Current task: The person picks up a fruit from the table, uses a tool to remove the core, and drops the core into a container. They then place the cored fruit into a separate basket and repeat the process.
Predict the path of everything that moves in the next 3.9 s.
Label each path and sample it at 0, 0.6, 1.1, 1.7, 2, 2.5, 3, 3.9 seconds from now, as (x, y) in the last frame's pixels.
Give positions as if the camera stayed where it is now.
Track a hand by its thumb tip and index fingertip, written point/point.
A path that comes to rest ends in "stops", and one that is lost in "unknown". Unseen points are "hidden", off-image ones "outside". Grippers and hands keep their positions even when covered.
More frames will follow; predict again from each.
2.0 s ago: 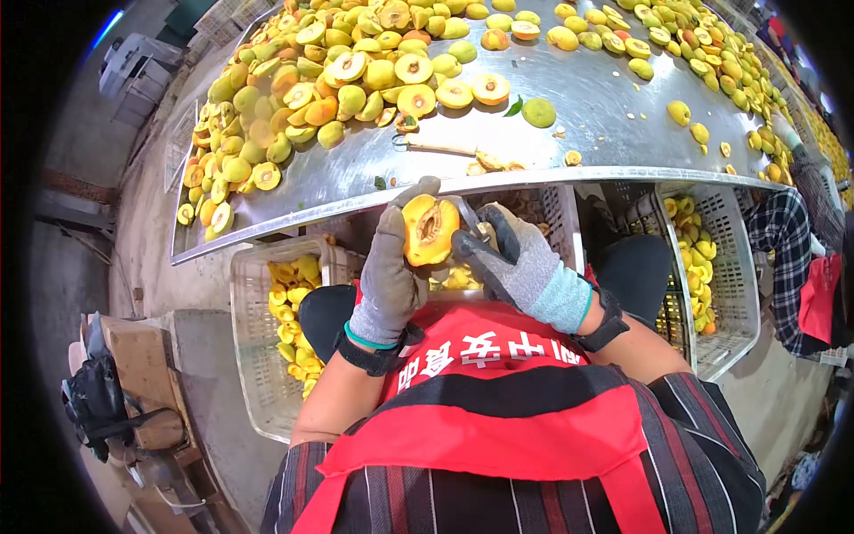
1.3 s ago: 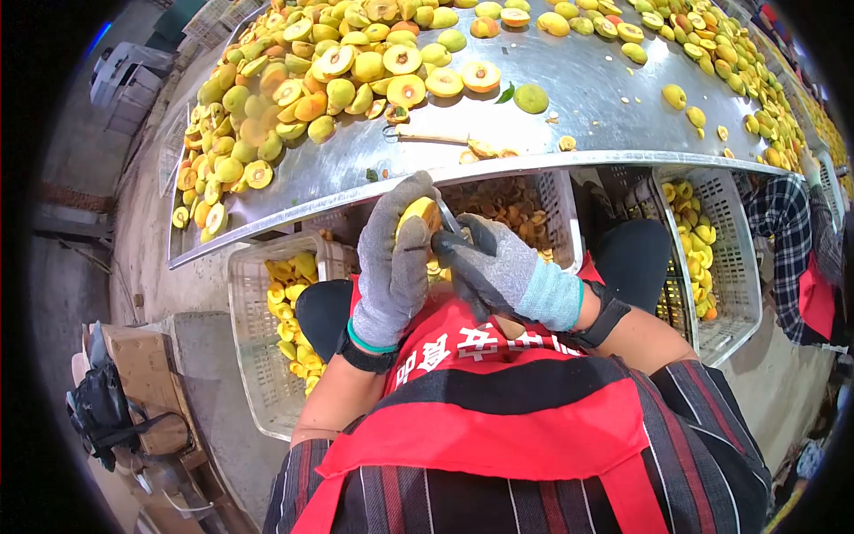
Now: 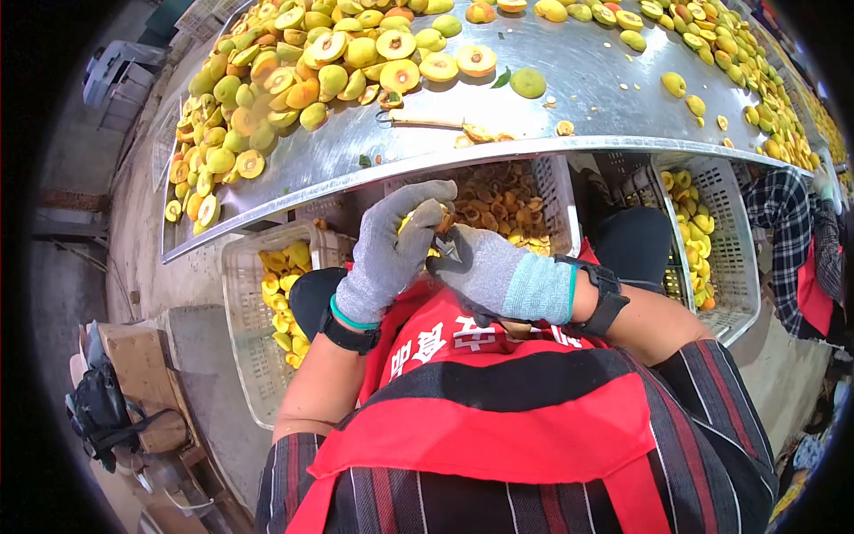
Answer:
wooden-handled coring tool: (462, 267) (484, 289) (485, 288) (492, 282) (479, 290) (524, 241) (518, 236) (484, 231)
yellow-orange peach half: (427, 219) (429, 221) (443, 219) (441, 222) (413, 207) (252, 264) hidden hidden
yellow-green peach half: (314, 116) (314, 116) (314, 116) (314, 116) (314, 116) (314, 116) (316, 111) (421, 204)
left hand: (428, 208)/(445, 193) (434, 206)/(451, 193) (420, 194)/(459, 185) (411, 189)/(460, 175) (372, 183)/(420, 163) (240, 233)/(251, 226) (334, 122)/(316, 104) (384, 184)/(437, 174)
right hand: (432, 270)/(434, 268) (434, 281)/(443, 290) (440, 275)/(437, 289) (450, 246)/(457, 275) (451, 259)/(448, 293) (512, 204)/(496, 229) (504, 203)/(490, 228) (467, 236)/(474, 233)

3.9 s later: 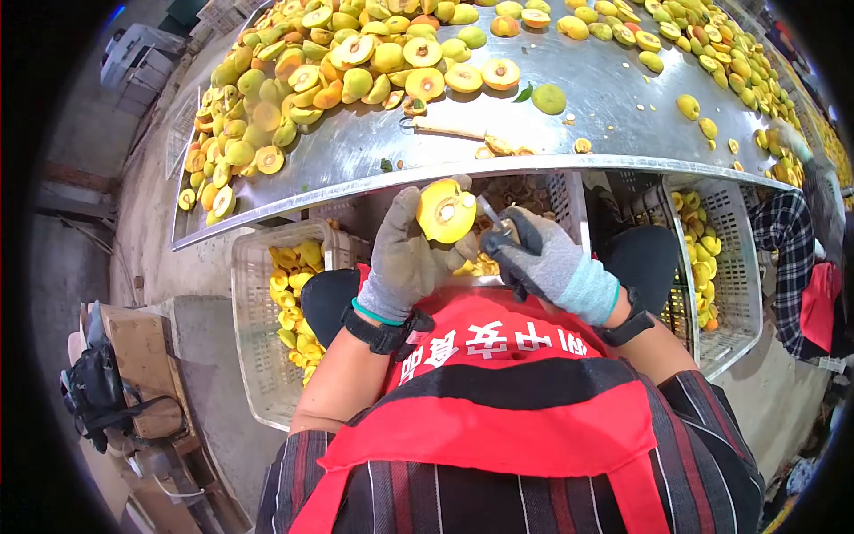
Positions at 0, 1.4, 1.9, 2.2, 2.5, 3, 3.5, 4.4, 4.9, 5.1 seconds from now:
wooden-handled coring tool: (504, 240) (478, 260) (485, 256) (484, 256) (469, 260) (492, 292) (517, 270) (529, 257) (462, 214) (466, 224)
yellow-green peach half: (446, 211) (439, 217) (443, 218) (444, 218) (451, 228) (460, 230) (406, 197) hidden hidden hidden
small yellow peach half: (270, 159) (270, 159) (270, 159) (270, 159) (270, 159) (270, 159) (270, 159) (300, 156) (418, 191) (420, 202)
left hand: (411, 189)/(462, 182) (439, 205)/(449, 186) (421, 193)/(456, 180) (433, 207)/(452, 181) (426, 197)/(463, 196) (453, 205)/(481, 213) (357, 176)/(419, 163) (308, 164)/(301, 152) (421, 198)/(427, 158) (407, 198)/(427, 160)
right hand: (488, 244)/(494, 242) (449, 266)/(452, 259) (453, 241)/(458, 256) (452, 237)/(460, 259) (457, 271)/(459, 265) (450, 283)/(454, 299) (501, 229)/(493, 260) (514, 221)/(503, 239) (445, 227)/(454, 215) (446, 242)/(454, 229)

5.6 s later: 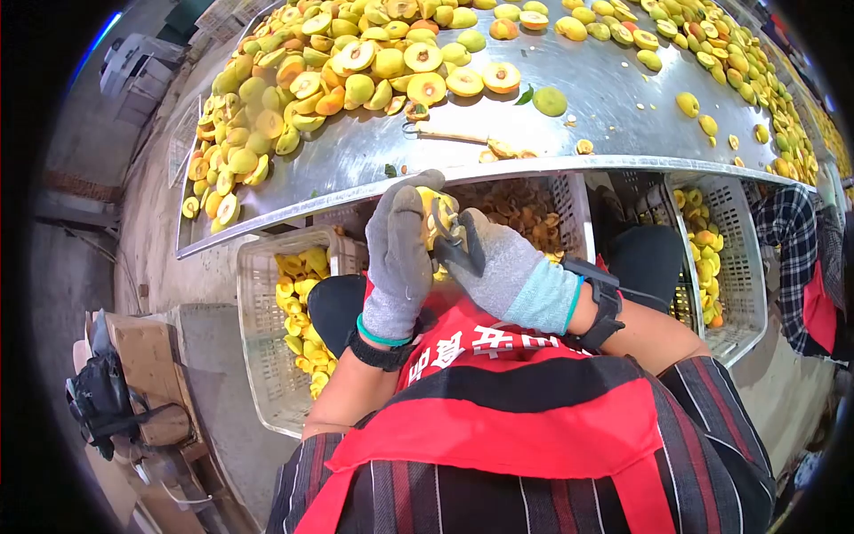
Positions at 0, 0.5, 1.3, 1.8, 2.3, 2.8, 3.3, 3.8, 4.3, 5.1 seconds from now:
wooden-handled coring tool: (454, 240) (463, 255) (467, 261) (468, 259) (450, 247) (458, 217) (472, 211) (471, 239) (461, 242) (492, 290)
small yellow peach half: (436, 218) (430, 213) (433, 211) (440, 212) (414, 224) (427, 226) (435, 222) (423, 212) (440, 216) (457, 216)
left hand: (412, 197)/(431, 178) (428, 203)/(439, 186) (439, 198)/(447, 188) (447, 201)/(455, 195) (383, 196)/(425, 179) (398, 204)/(429, 175) (415, 202)/(438, 176) (382, 189)/(427, 167) (419, 199)/(439, 178) (447, 192)/(478, 197)
right hand: (446, 258)/(448, 241) (439, 267)/(448, 255) (444, 262)/(447, 264) (442, 268)/(442, 262) (425, 268)/(424, 234) (434, 237)/(438, 196) (438, 234)/(448, 197) (457, 261)/(468, 241) (452, 255)/(461, 238) (451, 258)/(452, 285)

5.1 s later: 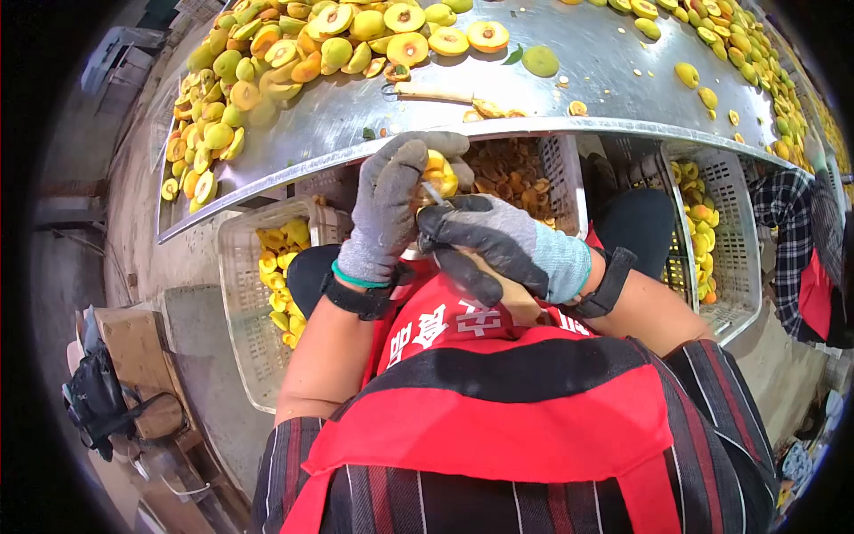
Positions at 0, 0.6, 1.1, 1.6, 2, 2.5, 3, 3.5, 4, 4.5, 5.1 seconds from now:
wooden-handled coring tool: (475, 259) (526, 210) (523, 213) (474, 162) (462, 170) (438, 188) (469, 243) (480, 237) (524, 225) (525, 208) (457, 179)
yellow-green peach half: (336, 52) (336, 52) (338, 46) (418, 128) (407, 159) (420, 167) (436, 182) (438, 151) hidden hidden hidden
yellow peach half: (359, 59) (359, 59) (359, 59) (359, 59) (359, 59) (359, 59) (359, 59) (359, 59) (359, 59) (374, 57) (403, 145)
left hand: (423, 150)/(460, 155) (256, 219)/(247, 205) (352, 55)/(333, 30) (386, 119)/(411, 92) (367, 139)/(417, 122) (390, 146)/(423, 132) (429, 155)/(457, 164) (386, 121)/(458, 113) (247, 209)/(240, 198) (383, 72)/(370, 54) (374, 133)/(413, 120)
right hand: (428, 224)/(431, 254) (516, 170)/(499, 195) (513, 173)/(494, 194) (459, 144)/(438, 142) (444, 174)/(449, 167) (434, 205)/(439, 184) (429, 232)/(437, 240) (455, 187)/(442, 229) (518, 179)/(495, 219) (522, 169)/(498, 205) (429, 170)/(426, 163)

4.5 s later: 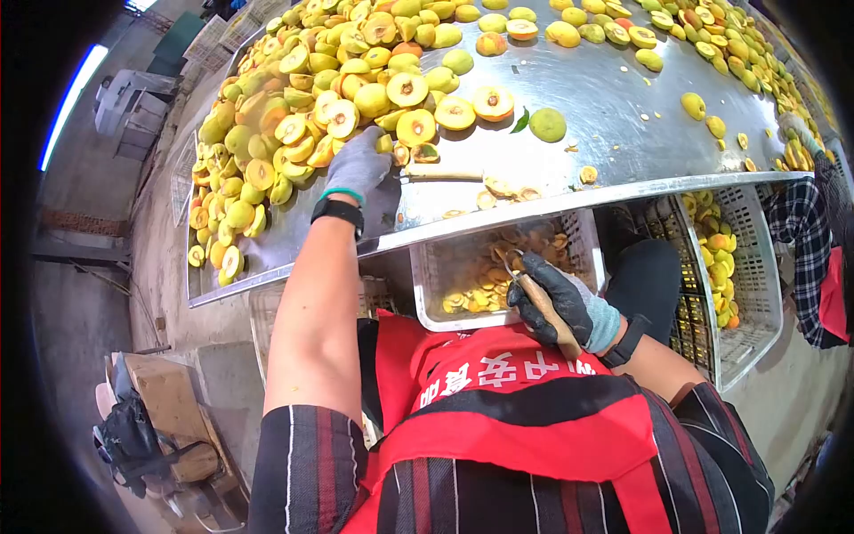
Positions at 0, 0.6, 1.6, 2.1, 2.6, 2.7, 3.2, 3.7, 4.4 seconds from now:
wooden-handled coring tool: (539, 299) (472, 294) (475, 339) (478, 338) (507, 352) (506, 352) (489, 338) (516, 309) (540, 295)
yellow peach half: (382, 143) (422, 256) (425, 282) (451, 282) (459, 268) (464, 267) (460, 259) (381, 271) hidden
left hand: (393, 156)/(377, 134) (390, 253)/(426, 231) (407, 280)/(433, 253) (439, 277)/(461, 263) (429, 259)/(457, 236) (448, 260)/(467, 239) (424, 252)/(454, 230) (351, 268)/(380, 245) (443, 144)/(424, 112)
right hand: (535, 261)/(513, 298) (445, 294)/(442, 275) (440, 345)/(445, 335) (444, 333)/(453, 323) (467, 314)/(466, 345) (468, 321)/(467, 344) (453, 328)/(461, 338) (510, 321)/(526, 307) (521, 309)/(535, 294)

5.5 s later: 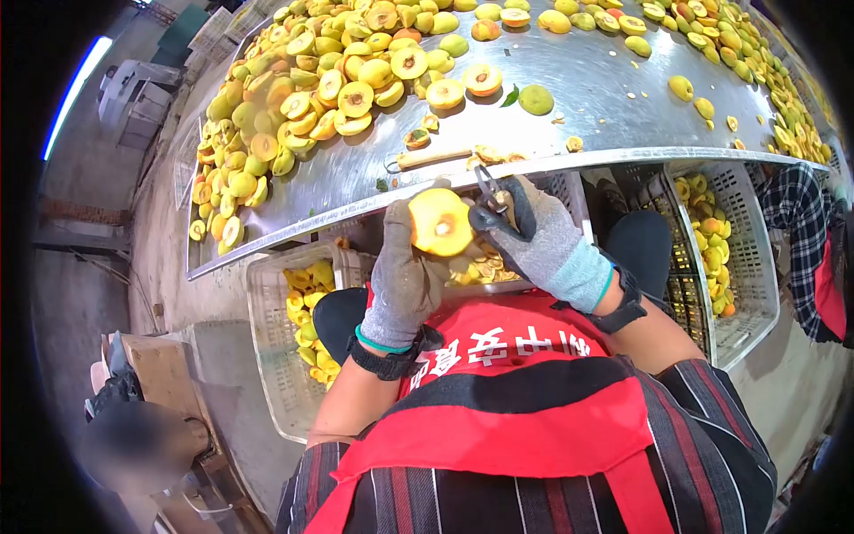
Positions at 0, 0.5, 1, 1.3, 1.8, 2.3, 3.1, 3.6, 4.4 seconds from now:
wooden-handled coring tool: (499, 203) (469, 239) (480, 285) (490, 303) (522, 267) (526, 264) (506, 230) (482, 249) (451, 263)
orange peach half: (439, 222) (432, 228) (451, 241) (454, 238) (369, 237) hidden hidden hidden hidden
large yellow peach half: (355, 99) (355, 99) (355, 99) (355, 99) (355, 99) (355, 99) (384, 184) (415, 226) (412, 238)
left hand: (394, 206)/(451, 192) (398, 216)/(427, 179) (442, 210)/(469, 212) (446, 211)/(476, 210) (328, 223)/(371, 199) (329, 134)/(309, 115) (383, 192)/(384, 159) (385, 245)/(422, 203) (405, 233)/(414, 201)
right hand: (470, 228)/(489, 201) (457, 257)/(466, 229) (444, 286)/(454, 285) (445, 292)/(452, 311) (505, 230)/(498, 261) (512, 233)/(502, 256) (474, 216)/(480, 218) (450, 231)/(455, 226) (430, 276)/(446, 264)

